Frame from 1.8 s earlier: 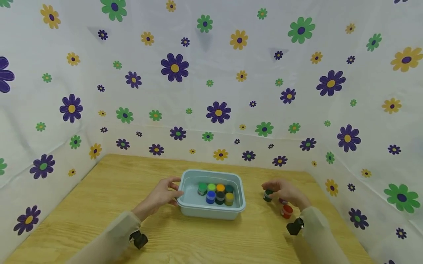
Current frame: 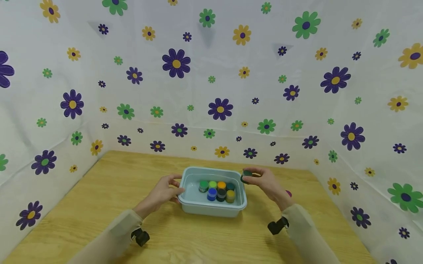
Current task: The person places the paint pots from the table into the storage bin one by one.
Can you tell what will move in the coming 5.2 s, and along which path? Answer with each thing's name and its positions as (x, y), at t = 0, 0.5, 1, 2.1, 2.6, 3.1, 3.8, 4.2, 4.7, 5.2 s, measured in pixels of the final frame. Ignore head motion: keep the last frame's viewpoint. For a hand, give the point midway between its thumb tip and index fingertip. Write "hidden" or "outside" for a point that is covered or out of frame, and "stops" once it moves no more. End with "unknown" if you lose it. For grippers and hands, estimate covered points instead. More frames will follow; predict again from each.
dark green paint pot: (246, 177) (227, 180) (219, 181) (204, 189) (203, 192) stops
right hand: (243, 173) (225, 176) (216, 178) (203, 187) (203, 189) (202, 189) (207, 186) (217, 178) (231, 174) (251, 181)

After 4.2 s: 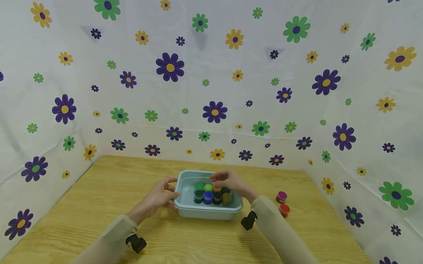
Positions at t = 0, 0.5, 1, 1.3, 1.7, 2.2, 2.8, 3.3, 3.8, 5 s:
red paint pot: (284, 210) (284, 210) (284, 210) (284, 210) (284, 210) (284, 210) (283, 210) (278, 212) (265, 206) (237, 185)
right hand: (213, 181) (227, 177) (247, 183) (260, 187) (272, 192) (279, 200) (279, 207) (274, 208) (261, 204) (234, 183)

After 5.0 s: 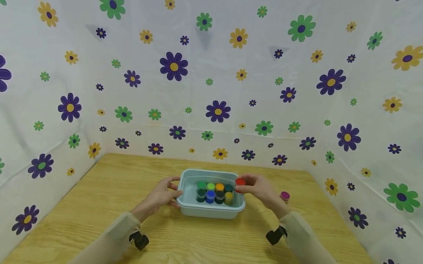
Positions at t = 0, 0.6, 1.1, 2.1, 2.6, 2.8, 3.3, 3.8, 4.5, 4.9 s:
red paint pot: (240, 185) (221, 187) (202, 190) (192, 188) stops
right hand: (237, 182) (217, 185) (201, 187) (191, 186) (190, 189) (191, 189) (193, 187) (194, 187) (204, 181) (215, 178)

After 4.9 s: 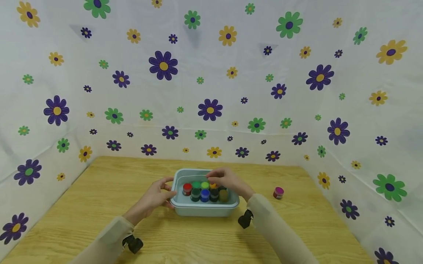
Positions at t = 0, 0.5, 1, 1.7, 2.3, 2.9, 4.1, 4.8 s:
magenta paint pot: (278, 193) (278, 193) (278, 193) (278, 193) (278, 193) (279, 192) (268, 184) (245, 181)
right hand: (209, 177) (226, 172) (244, 173) (263, 174) (272, 183) (275, 189) (264, 182) (242, 178)

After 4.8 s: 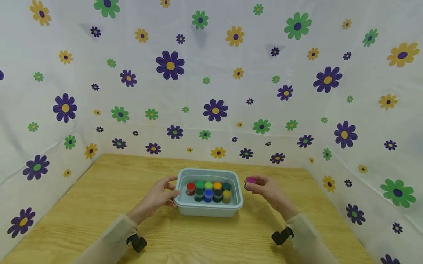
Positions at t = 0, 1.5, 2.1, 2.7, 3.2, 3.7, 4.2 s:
magenta paint pot: (250, 183) (208, 184) (194, 189) (190, 192) stops
right hand: (246, 179) (206, 181) (193, 187) (189, 190) stops

